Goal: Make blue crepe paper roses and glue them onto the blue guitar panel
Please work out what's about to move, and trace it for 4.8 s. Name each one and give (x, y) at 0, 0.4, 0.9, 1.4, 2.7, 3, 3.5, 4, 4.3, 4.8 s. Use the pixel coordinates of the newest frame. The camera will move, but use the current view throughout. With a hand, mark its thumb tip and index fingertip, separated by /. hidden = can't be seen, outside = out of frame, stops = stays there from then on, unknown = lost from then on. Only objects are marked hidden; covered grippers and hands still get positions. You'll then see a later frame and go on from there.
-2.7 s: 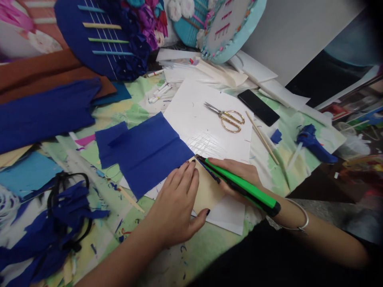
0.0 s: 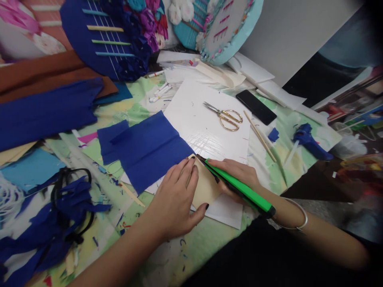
green utility knife: (238, 186) (239, 188) (241, 191) (244, 195) (250, 203) (252, 205) (254, 207) (260, 215) (263, 219) (267, 225)
right hand: (222, 178)/(209, 164) (221, 180)/(211, 164) (223, 183)/(213, 167) (226, 185)/(215, 169) (231, 191)/(219, 175) (232, 193)/(220, 176) (236, 197)/(223, 178) (238, 200)/(226, 181) (240, 203)/(228, 184) (247, 210)/(234, 192)

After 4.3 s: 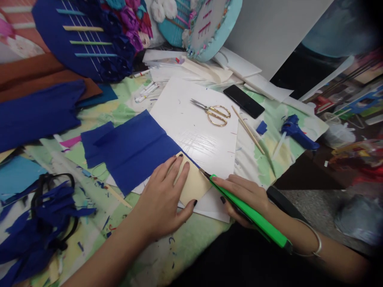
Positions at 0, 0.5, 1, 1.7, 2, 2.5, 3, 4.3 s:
green utility knife: (247, 210) (250, 216) (255, 221) (259, 227) (261, 231) (266, 236) (268, 229) (247, 208)
right hand: (226, 197)/(212, 179) (233, 203)/(218, 186) (234, 207)/(220, 188) (238, 211)/(223, 193) (239, 214)/(226, 195) (245, 219)/(230, 199) (244, 209)/(230, 192) (229, 197)/(215, 180)

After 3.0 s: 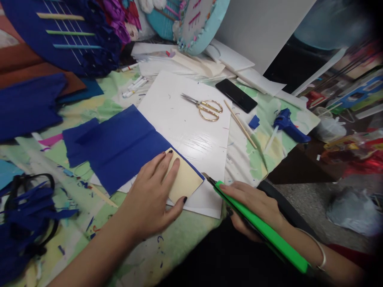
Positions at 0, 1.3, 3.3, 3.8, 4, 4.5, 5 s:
green utility knife: (256, 223) (235, 203) hidden (248, 218) (248, 218) (245, 145) (163, 127)
left hand: (182, 197)/(182, 160) (181, 196)/(185, 164) stops
right hand: (234, 204)/(219, 187) (219, 192)/(203, 176) unknown

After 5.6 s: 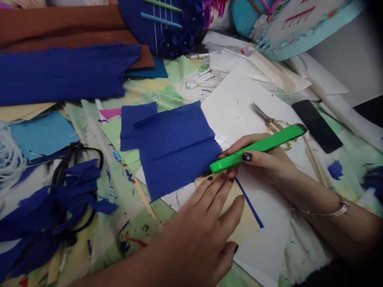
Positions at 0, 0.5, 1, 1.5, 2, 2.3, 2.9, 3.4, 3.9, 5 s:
green utility knife: (255, 149) (256, 152) (254, 151) (253, 151) (245, 177) (235, 171) (235, 170) (234, 169) (233, 168) (296, 136)
left hand: (240, 249)/(245, 200) (240, 247)/(246, 200) (239, 245)/(246, 200) (240, 248)/(244, 201) (237, 246)/(244, 200) (236, 244)/(245, 203) (234, 244)/(245, 206) (236, 245)/(244, 207) (237, 245)/(244, 207) (236, 249)/(246, 203)
right hand: (242, 159)/(229, 155) (241, 161)/(230, 155) (239, 158)/(228, 154) (239, 158)/(228, 154) (229, 182)/(215, 179) (223, 183)/(210, 182) (227, 184)/(214, 182) (221, 182)/(215, 183) (219, 182)/(216, 181) (332, 114)/(265, 112)

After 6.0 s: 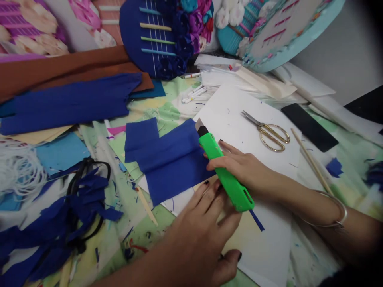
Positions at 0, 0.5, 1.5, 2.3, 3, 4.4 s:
green utility knife: (224, 168) (232, 165) (251, 159) (249, 160) (249, 157) (250, 155)

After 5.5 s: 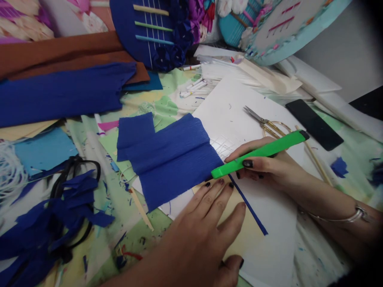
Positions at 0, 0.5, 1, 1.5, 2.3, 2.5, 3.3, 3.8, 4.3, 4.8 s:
green utility knife: (258, 155) (260, 154) (261, 152) (262, 152) (263, 150) (264, 150) (268, 149) (272, 148) (275, 147) (277, 146)
right hand: (242, 162)/(229, 160) (243, 160)/(230, 160) (244, 160)/(231, 160) (245, 160)/(232, 159) (248, 157)/(235, 157) (249, 157)/(235, 157) (251, 156)/(238, 156) (254, 155)/(241, 155) (257, 153)/(244, 153) (258, 154)/(247, 152)

